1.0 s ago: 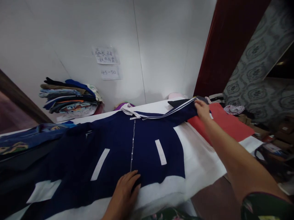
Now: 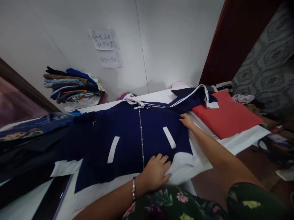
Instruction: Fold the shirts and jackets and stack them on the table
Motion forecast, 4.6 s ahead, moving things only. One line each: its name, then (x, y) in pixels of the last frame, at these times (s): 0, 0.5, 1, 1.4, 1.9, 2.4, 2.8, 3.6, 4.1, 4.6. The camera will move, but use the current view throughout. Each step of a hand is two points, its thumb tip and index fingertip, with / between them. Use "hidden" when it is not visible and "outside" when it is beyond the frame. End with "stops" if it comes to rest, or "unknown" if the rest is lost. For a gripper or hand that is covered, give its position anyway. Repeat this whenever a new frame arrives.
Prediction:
left hand: (171, 177)/(171, 166) (112, 146)/(109, 141) (90, 152)/(89, 155) (93, 154)/(88, 157) (89, 164)/(84, 164) unknown
right hand: (180, 118)/(179, 115) (170, 141)/(167, 135) (181, 142)/(179, 135) (177, 145)/(174, 138) (173, 159)/(169, 150) (176, 167)/(175, 165) (170, 157)/(168, 153) (170, 147)/(169, 138) (171, 146)/(169, 138) (187, 109)/(186, 106)

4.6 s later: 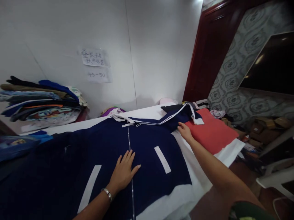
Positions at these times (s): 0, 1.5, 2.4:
navy zip jacket with white stripes: (122, 164) (122, 170) (124, 165)
right hand: (177, 126)/(176, 123) (156, 163)/(150, 156) (183, 140)/(180, 140)

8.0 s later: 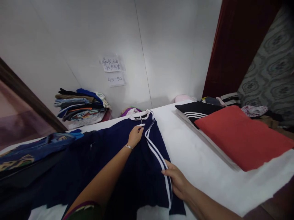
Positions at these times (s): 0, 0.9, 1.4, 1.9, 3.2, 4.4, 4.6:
navy zip jacket with white stripes: (131, 161) (132, 169) (133, 167) (131, 164) (133, 164) (127, 170) (126, 171)
left hand: (143, 128)/(144, 128) (134, 136)/(134, 137) (138, 137)/(139, 140) (127, 140)/(128, 140) (126, 142)/(129, 142) (142, 156)/(139, 157) (140, 158)/(138, 154)
right hand: (161, 175)/(152, 164) (168, 159)/(168, 148) (154, 125)/(160, 121) unknown

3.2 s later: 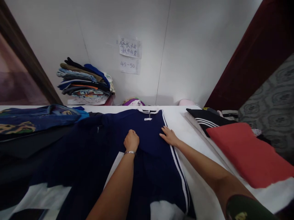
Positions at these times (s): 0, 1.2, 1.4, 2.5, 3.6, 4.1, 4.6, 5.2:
navy zip jacket with white stripes: (137, 156) (136, 162) (135, 163) (134, 167) (132, 155) (133, 159) (136, 160) (136, 170)
left hand: (134, 133)/(135, 133) (150, 150)/(147, 151) (148, 152)/(145, 147) (143, 158)/(141, 151) (143, 142)/(136, 136) (144, 141)/(138, 135) (145, 141)/(139, 134) outside/(165, 206)
right hand: (159, 134)/(160, 128) (181, 194)/(176, 178) (183, 194)/(176, 183) (187, 181)/(178, 173) (149, 123)/(154, 118) (152, 128)/(155, 124) (177, 208)/(167, 191) (181, 219)/(171, 209)

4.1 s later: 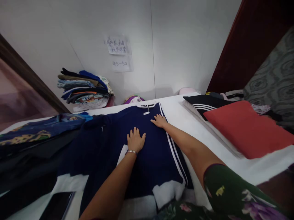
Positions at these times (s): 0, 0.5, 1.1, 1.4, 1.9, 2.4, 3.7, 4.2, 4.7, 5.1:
navy zip jacket with white stripes: (137, 150) (138, 150) (137, 157) (136, 157) (136, 156) (139, 152) (137, 157) stops
left hand: (144, 134)/(138, 129) (145, 133)/(139, 128) (164, 195)/(165, 182) (165, 206)/(166, 182) outside/(170, 187) unknown
right hand: (151, 120)/(154, 117) (174, 181)/(166, 171) (178, 189)/(170, 183) (181, 193)/(172, 183) (182, 155)/(180, 146) (178, 156)/(176, 142) (165, 185)/(160, 169) (167, 187)/(160, 174) stops

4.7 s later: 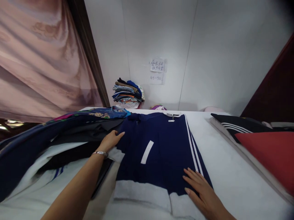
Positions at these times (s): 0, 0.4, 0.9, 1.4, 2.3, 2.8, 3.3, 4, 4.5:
left hand: (123, 132)/(118, 135) (116, 136)/(117, 141) (114, 125)/(113, 125) (110, 97)/(111, 100) (121, 144)/(120, 142) (105, 119)/(107, 123) (94, 93)/(91, 96) (108, 81)/(108, 80) (128, 85)/(128, 77)
right hand: (186, 191)/(180, 176) (186, 190)/(180, 177) (186, 190)/(181, 177) (188, 187)/(183, 175) (150, 154)/(149, 149) (147, 157)/(147, 155) (149, 159)/(148, 158) (145, 131)/(150, 124) (138, 131)/(136, 125)

